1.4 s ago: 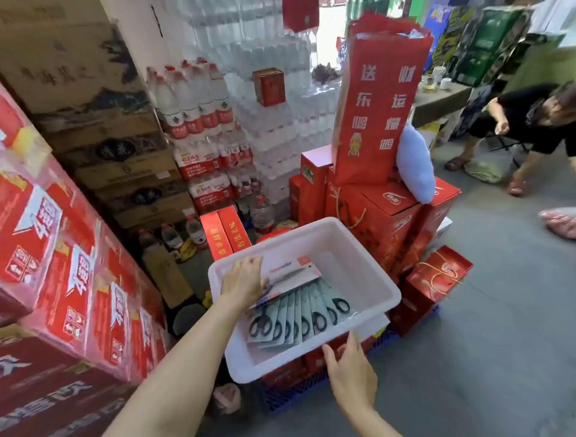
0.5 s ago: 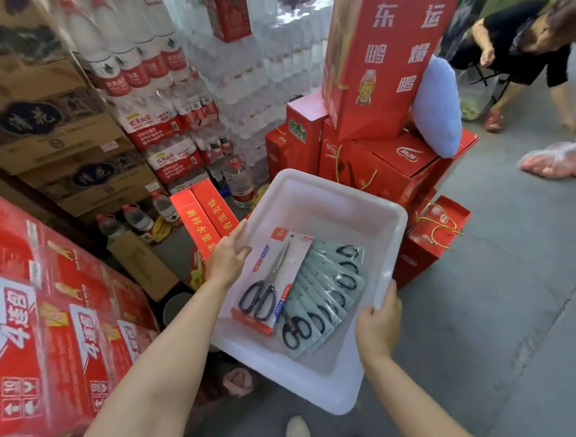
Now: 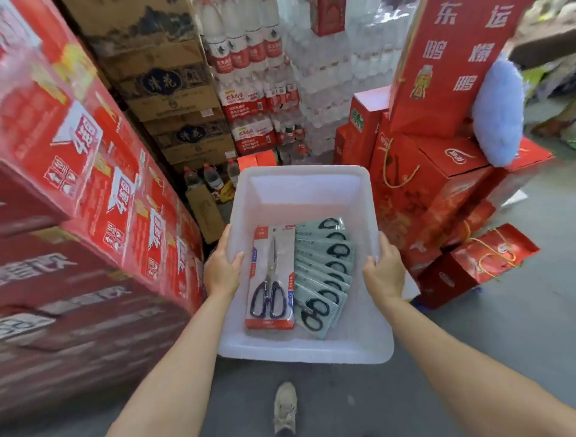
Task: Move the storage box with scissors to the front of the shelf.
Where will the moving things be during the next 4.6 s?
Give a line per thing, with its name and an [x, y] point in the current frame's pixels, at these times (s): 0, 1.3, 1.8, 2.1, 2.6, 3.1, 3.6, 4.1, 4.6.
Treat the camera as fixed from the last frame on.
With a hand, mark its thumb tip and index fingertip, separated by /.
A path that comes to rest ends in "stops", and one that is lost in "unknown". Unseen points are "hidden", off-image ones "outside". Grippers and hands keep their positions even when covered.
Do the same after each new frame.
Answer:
white plastic storage box: [304, 263] outside outside outside outside outside outside outside outside
large scissors in red-and-white pack: [271, 277] outside outside outside outside outside outside outside outside
small scissors in pale green pack: [311, 311] outside outside outside outside outside outside outside outside
left hand: [242, 252]/[228, 224] outside outside outside outside outside unknown
right hand: [373, 257]/[382, 232] [51, 419]/[20, 390] outside outside outside outside outside outside outside

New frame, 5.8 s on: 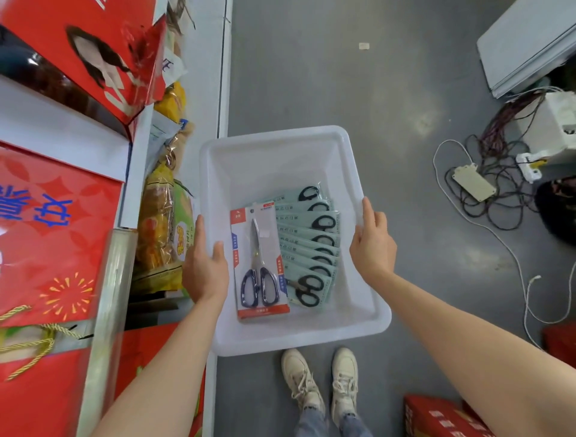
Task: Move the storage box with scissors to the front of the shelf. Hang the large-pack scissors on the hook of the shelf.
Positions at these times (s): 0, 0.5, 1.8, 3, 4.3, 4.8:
large scissors in red-and-white pack: [258, 260] [257, 259] [295, 224] hidden hidden hidden
small scissors in pale green pack: [304, 287] [305, 300] [305, 300] [305, 300] hidden hidden
left hand: [219, 241]/[198, 218] [223, 244]/[199, 219] [260, 218]/[262, 216] unknown
right hand: [365, 227]/[367, 198] [336, 229]/[341, 201] [320, 209]/[319, 209] unknown

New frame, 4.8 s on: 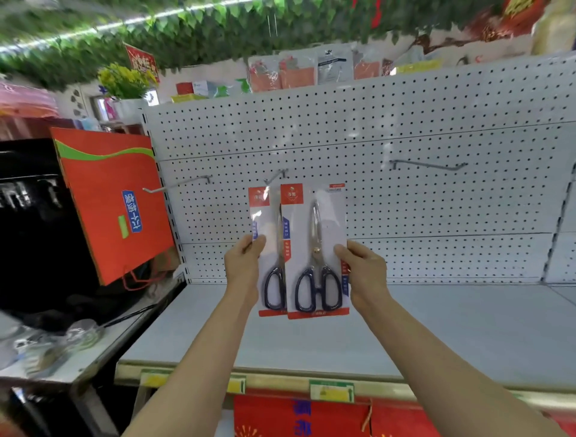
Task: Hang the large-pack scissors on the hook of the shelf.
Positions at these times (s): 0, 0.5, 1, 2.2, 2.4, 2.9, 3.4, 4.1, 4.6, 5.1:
large scissors in red-and-white pack: [315, 250] [311, 240] [292, 235] [292, 241] [288, 241] [273, 242] [253, 242] [249, 238] [254, 230] [261, 216]
large scissors in red-and-white pack: [272, 250] [274, 232] [269, 228] [265, 240] [263, 236] [246, 238] [198, 263] [192, 264] [207, 257] [228, 262]
left hand: [264, 237]/[268, 235] [258, 224]/[261, 221] [256, 220]/[259, 219] [251, 228]/[251, 238] [250, 224]/[251, 232] [230, 225]/[234, 225] [176, 249]/[179, 245] [169, 251]/[173, 246] [186, 243]/[191, 240] [208, 249]/[211, 246]
right hand: [336, 250]/[335, 255] [343, 241]/[341, 235] [329, 237]/[328, 234] [329, 238]/[327, 233] [326, 237]/[325, 231] [315, 237]/[312, 232] [294, 236]/[292, 233] [288, 233]/[288, 228] [291, 231]/[289, 227] [292, 225]/[293, 229]

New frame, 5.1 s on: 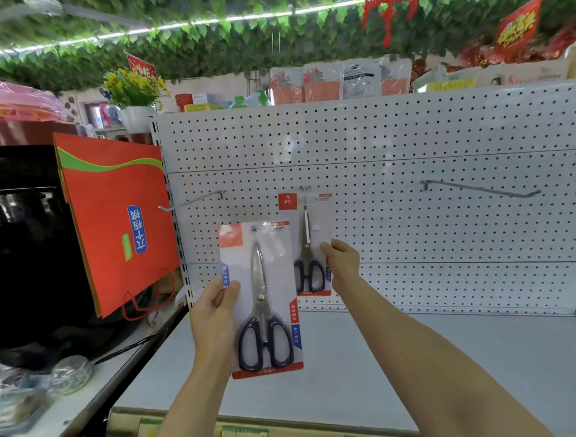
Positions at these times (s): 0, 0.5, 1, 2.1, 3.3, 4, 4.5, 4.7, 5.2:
large scissors in red-and-white pack: [306, 245] [311, 239] [307, 209] stops
large scissors in red-and-white pack: [261, 298] [275, 300] [288, 301] [306, 273] [310, 268] [308, 253] [318, 243] [310, 245] [304, 248]
left hand: [236, 282]/[242, 278] [248, 285]/[254, 281] [264, 289]/[268, 286] [284, 262]/[287, 258] [288, 253]/[291, 252] [304, 212]/[284, 180] [315, 214]/[302, 188] [314, 217]/[289, 181] [389, 324]/[360, 281]
right hand: [321, 250]/[324, 255] [323, 242]/[327, 238] [308, 257]/[306, 274] [322, 239]/[321, 247] [323, 232]/[328, 247] [321, 223]/[321, 234] [327, 230]/[333, 235] [343, 242]/[354, 237] [479, 325]/[484, 293]

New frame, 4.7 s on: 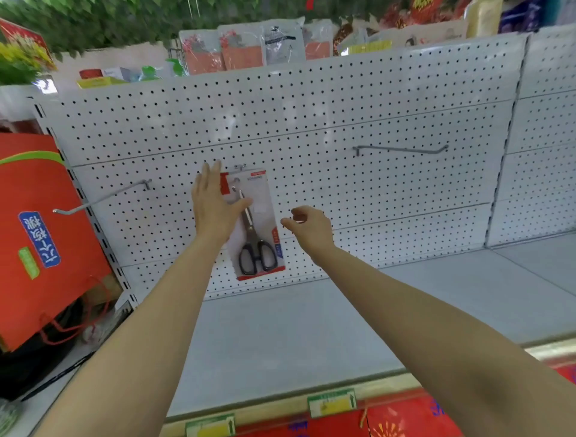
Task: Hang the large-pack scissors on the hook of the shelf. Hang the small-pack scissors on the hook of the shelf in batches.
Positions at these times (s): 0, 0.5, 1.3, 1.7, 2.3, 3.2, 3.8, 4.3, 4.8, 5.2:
large scissors in red-and-white pack: [253, 225] [236, 228] stops
small scissors in pale green pack: hidden hidden outside outside outside outside outside outside outside [524, 195]
left hand: [249, 197]/[215, 160] [331, 289]/[300, 254] outside outside outside outside outside outside [516, 188]/[480, 144] [467, 182]/[429, 152]
right hand: [282, 217]/[293, 210] [407, 274]/[410, 245] outside outside outside outside outside outside outside outside

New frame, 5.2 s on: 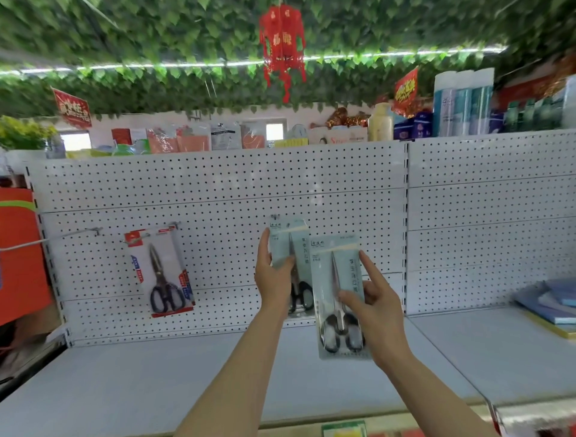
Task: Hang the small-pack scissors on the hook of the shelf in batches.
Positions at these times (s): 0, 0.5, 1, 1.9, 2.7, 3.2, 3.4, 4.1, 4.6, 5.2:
small scissors in pale green pack: [338, 296] [319, 286] [293, 268] [289, 258] [337, 314] hidden hidden hidden hidden hidden
left hand: [295, 253]/[268, 228] [284, 255]/[266, 226] [289, 235]/[284, 213] [297, 246]/[279, 215] outside/[494, 427] outside outside outside outside outside
right hand: [342, 294]/[359, 250] [322, 283]/[336, 244] [291, 265]/[306, 232] [297, 263]/[311, 240] outside/[566, 421] outside outside outside outside outside

